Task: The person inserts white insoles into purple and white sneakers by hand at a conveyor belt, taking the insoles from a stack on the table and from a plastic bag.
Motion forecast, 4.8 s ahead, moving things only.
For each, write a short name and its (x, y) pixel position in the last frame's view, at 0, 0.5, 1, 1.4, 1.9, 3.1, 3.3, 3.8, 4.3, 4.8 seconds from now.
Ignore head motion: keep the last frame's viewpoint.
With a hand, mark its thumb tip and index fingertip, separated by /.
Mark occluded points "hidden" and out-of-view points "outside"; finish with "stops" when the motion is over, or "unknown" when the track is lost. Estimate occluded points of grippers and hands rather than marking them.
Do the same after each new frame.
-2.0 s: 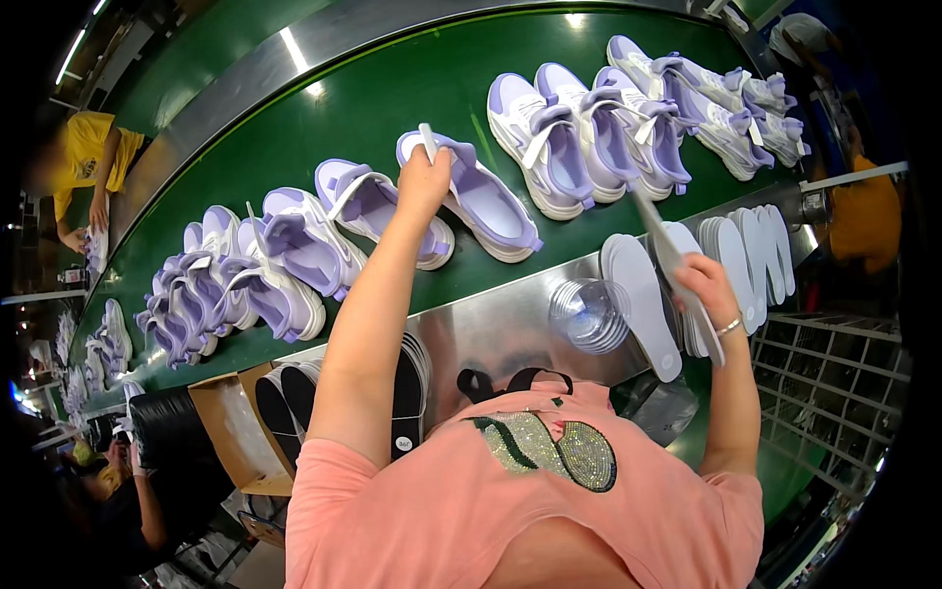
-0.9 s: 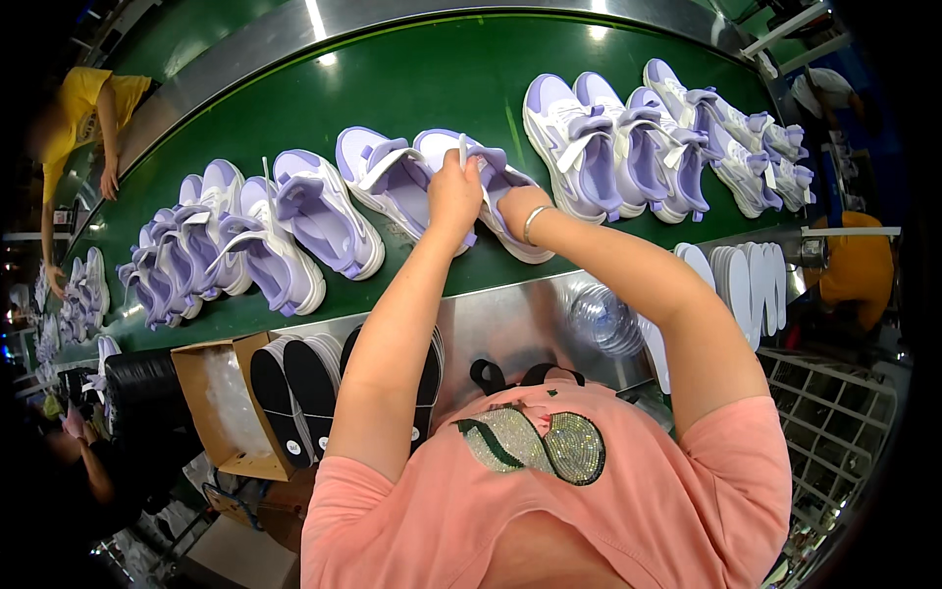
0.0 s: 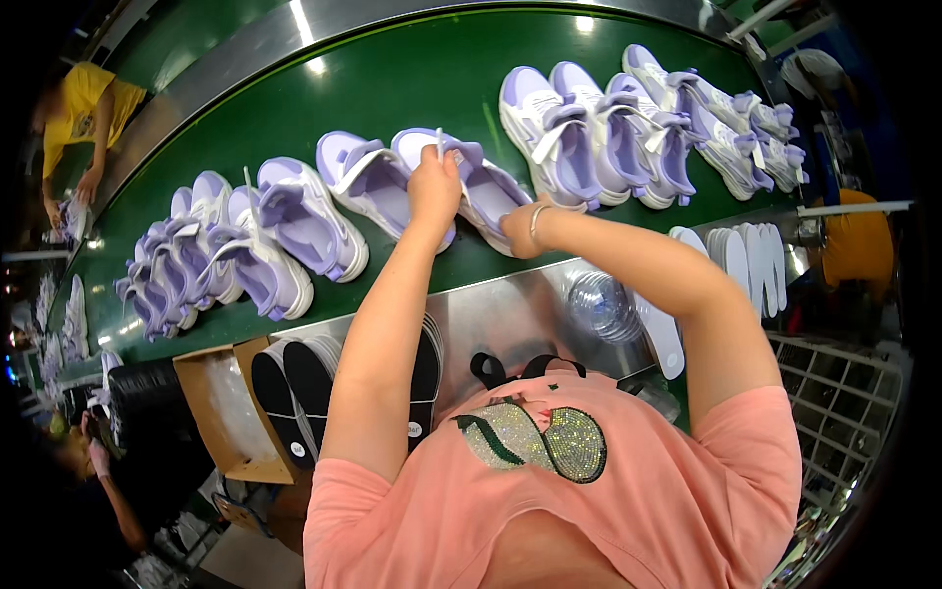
purple and white sneaker: (474, 191) (441, 162) (434, 156) stops
purple and white sneaker: (546, 138) (546, 138) (557, 147) (552, 177) (541, 183) (539, 185) (539, 185) (545, 184) (558, 193) (520, 164)
white insole: (490, 199) (460, 173) (463, 164) (463, 164) (463, 164) (463, 164) (463, 164) (463, 164) (463, 164) hidden
white insole: (661, 336) (661, 336) (673, 288) (678, 225) (588, 184) (565, 185) (568, 184) (582, 194) (557, 185) (530, 177)
left hand: (452, 154)/(437, 153) (416, 151)/(416, 112) (561, 125)/(546, 90) (555, 139)/(536, 130) (525, 145)/(517, 144) (530, 150)/(505, 142) (528, 149)/(505, 142) (535, 145)/(523, 156) (523, 142)/(535, 155) (479, 105)/(466, 100)
right hand: (521, 249)/(517, 239) (638, 251)/(640, 232) (661, 332)/(680, 312) (668, 255)/(669, 248) (576, 216)/(576, 202) (572, 223)/(567, 214) (571, 218)/(567, 215) (606, 245)/(600, 238) (560, 161)/(546, 147) (674, 276)/(671, 275)

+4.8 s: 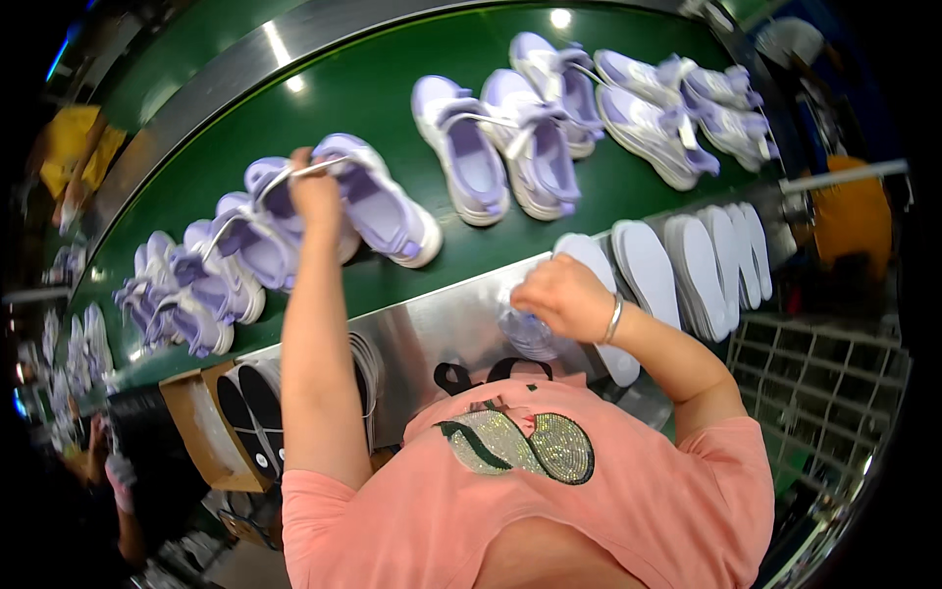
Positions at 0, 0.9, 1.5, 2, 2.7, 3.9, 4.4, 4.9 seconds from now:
purple and white sneaker: (461, 150) (481, 189) (469, 192) (469, 190) (471, 191) (434, 163) (418, 158) (418, 158)
purple and white sneaker: (528, 144) (528, 144) (528, 144) (528, 144) (528, 144) (528, 144) (536, 157) (531, 169)
white insole: (648, 272) (655, 262) (495, 200) (481, 183) (481, 184) (450, 171) (439, 165) (439, 165)
white insole: (601, 294) (601, 294) (601, 294) (601, 294) (601, 294) (601, 294) (639, 268) (598, 176)
left hand: (320, 156)/(312, 153) (464, 149)/(449, 152) (450, 158)/(437, 163) (451, 158)/(436, 161) (452, 160)/(439, 163) (408, 126)/(388, 117) (534, 102)/(516, 106) (513, 124)/(499, 124)
right hand: (525, 306)/(523, 305) (658, 276)/(657, 282) (527, 227)/(523, 207) (492, 212)/(493, 213) (502, 222)/(500, 216) (602, 185)/(601, 177) (623, 322)/(647, 291) (616, 207)/(612, 205)

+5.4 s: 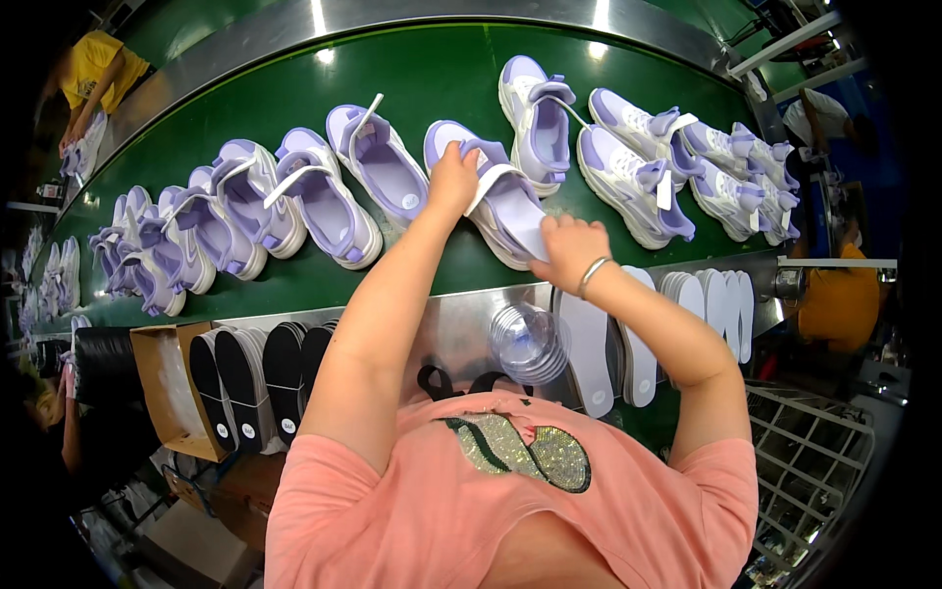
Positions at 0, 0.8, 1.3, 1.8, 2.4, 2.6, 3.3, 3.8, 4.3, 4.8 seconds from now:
purple and white sneaker: (489, 194) (488, 194) (488, 197) (485, 190) (451, 148) stops
purple and white sneaker: (536, 124) (536, 124) (536, 124) (536, 124) (547, 144) (560, 176) (534, 188) (528, 192) (529, 192) (534, 197)
white insole: (520, 216) (506, 195) (504, 202) (494, 203) (453, 168) stops
white insole: (639, 353) (639, 353) (639, 353) (639, 353) (657, 314) (677, 320) (571, 216) (568, 200) (547, 190) (552, 199)
left hand: (475, 150)/(459, 145) (471, 153)/(460, 150) (469, 153)/(452, 147) (464, 147)/(466, 123) (572, 213)/(571, 208) (561, 175)/(560, 136) (535, 155)/(516, 149) (521, 157)/(511, 156) (520, 160)/(514, 154) (517, 163)/(505, 157)
right hand: (543, 250)/(550, 233) (510, 236)/(499, 222) (526, 249)/(522, 242) (545, 259)/(544, 224) (648, 350)/(670, 337) (672, 342)/(675, 343) (558, 222)/(560, 211) (591, 237)/(595, 234) (553, 225)/(550, 220) (568, 237)/(566, 233)

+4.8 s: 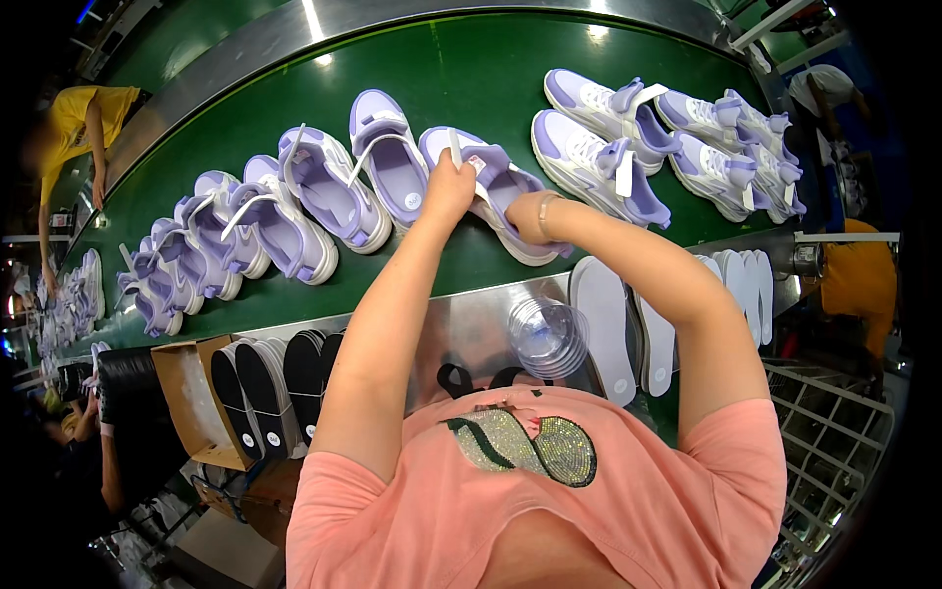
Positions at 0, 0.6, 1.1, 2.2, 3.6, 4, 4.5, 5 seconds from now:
purple and white sneaker: (492, 194) (461, 171) (441, 174) stops
purple and white sneaker: (599, 169) (599, 169) (562, 177) (546, 181) (566, 184) stops
purple and white sneaker: (608, 113) (608, 113) (595, 118) (606, 143) stops
white insole: (508, 196) (464, 188) (448, 184) stops
blue stool with cardboard-covered seat: hidden hidden hidden hidden (393, 443) (391, 439) (365, 456) (358, 463)
left hand: (466, 162)/(457, 156) (430, 130)/(425, 103) (565, 174)/(537, 136) (544, 204)/(510, 182) (445, 475)/(448, 475) (399, 469)/(408, 475) (395, 473)/(394, 474) outside
right hand: (523, 235)/(525, 231) (608, 174)/(607, 163) (585, 182)/(599, 175) (614, 368)/(637, 340) outside outside outside outside

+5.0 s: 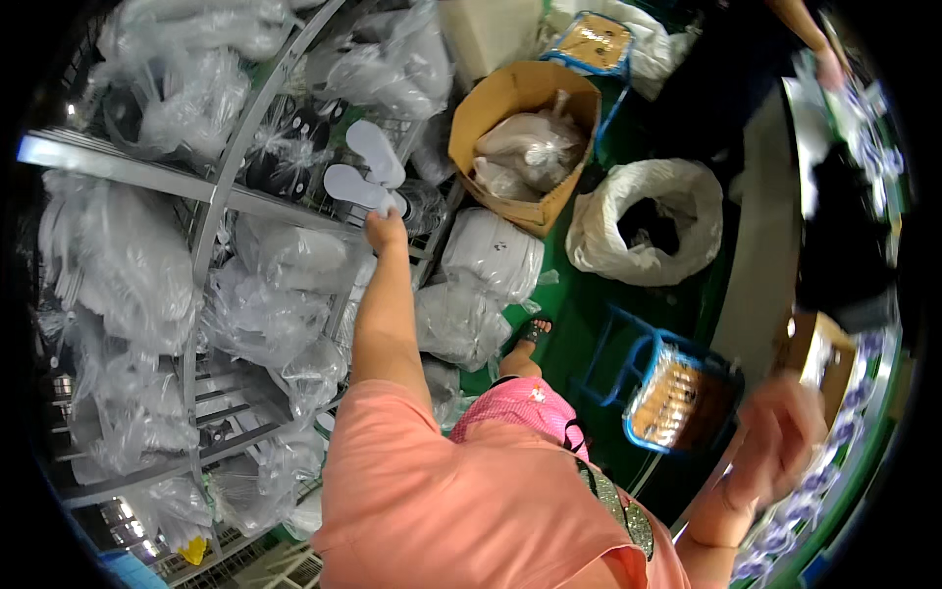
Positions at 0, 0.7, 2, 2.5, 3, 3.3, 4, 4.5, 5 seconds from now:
white insole: (361, 190) (349, 179) (569, 273) outside outside outside outside outside (697, 584)
white insole: (375, 152) (369, 141) (716, 385) outside outside outside outside outside hidden
left hand: (390, 208)/(378, 213) (370, 190)/(361, 201) (544, 257)/(573, 288) outside/(687, 582) outside outside outside outside/(716, 578) (715, 588)/(714, 580)
right hand: (753, 402)/(767, 374) (390, 185)/(386, 182) (738, 466)/(732, 448) outside outside outside outside outside (684, 586)/(682, 582)

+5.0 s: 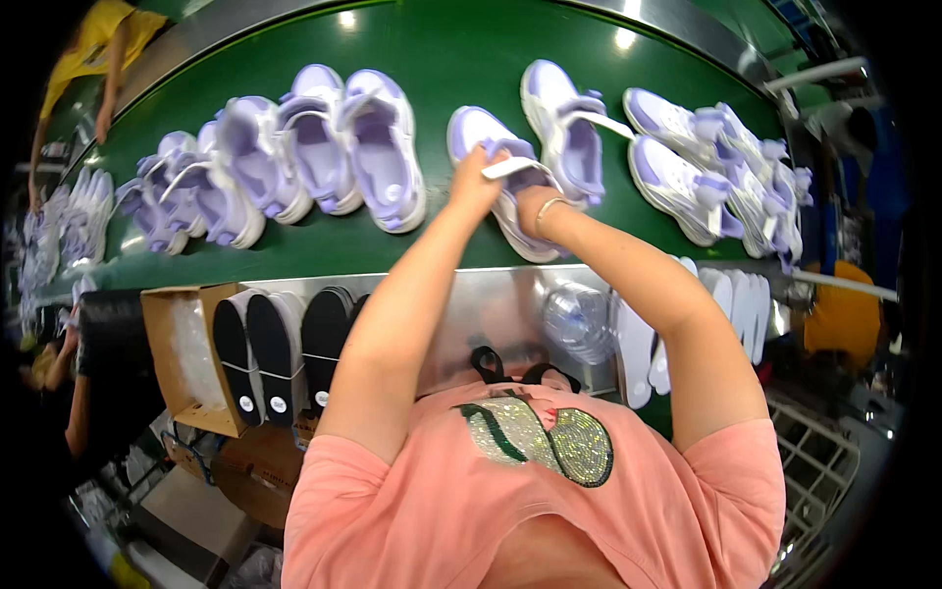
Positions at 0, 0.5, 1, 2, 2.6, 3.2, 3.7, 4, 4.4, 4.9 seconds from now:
purple and white sneaker: (505, 183) (511, 182) (502, 191) (404, 144) stops
purple and white sneaker: (564, 133) (564, 133) (564, 133) (511, 134) (529, 178) (522, 167) (519, 170) (524, 172) (514, 167) (491, 136)
purple and white sneaker: (681, 188) (681, 188) (681, 188) (681, 188) (681, 188) (681, 188) (681, 188) (681, 188) (681, 188) (634, 172)
purple and white sneaker: (674, 127) (674, 127) (674, 127) (674, 127) (674, 127) (674, 127) (674, 127) (674, 127) (674, 127) (643, 117)
white insole: (525, 183) hidden hidden hidden (402, 170) (402, 170) (402, 170) (402, 170) hidden hidden
white insole: hidden hidden hidden (667, 309) (561, 220) (542, 170) (534, 169) (541, 181) (520, 181) (486, 151)
left hand: (511, 153)/(505, 156) (514, 149)/(500, 147) (520, 172)/(499, 151) (515, 101)/(514, 57) (533, 139)/(518, 137) (522, 142)/(506, 139) (518, 142)/(502, 141) (518, 140)/(503, 136) (470, 123)/(480, 103) (600, 229)/(597, 204)
right hand: (530, 216)/(529, 216) (541, 214)/(542, 207) (537, 254)/(543, 233) (650, 344)/(672, 336) (550, 208)/(557, 198) (549, 204)/(547, 198) (545, 209)/(538, 195) (570, 238)/(558, 225) (574, 213)/(563, 186) (680, 183)/(679, 169)

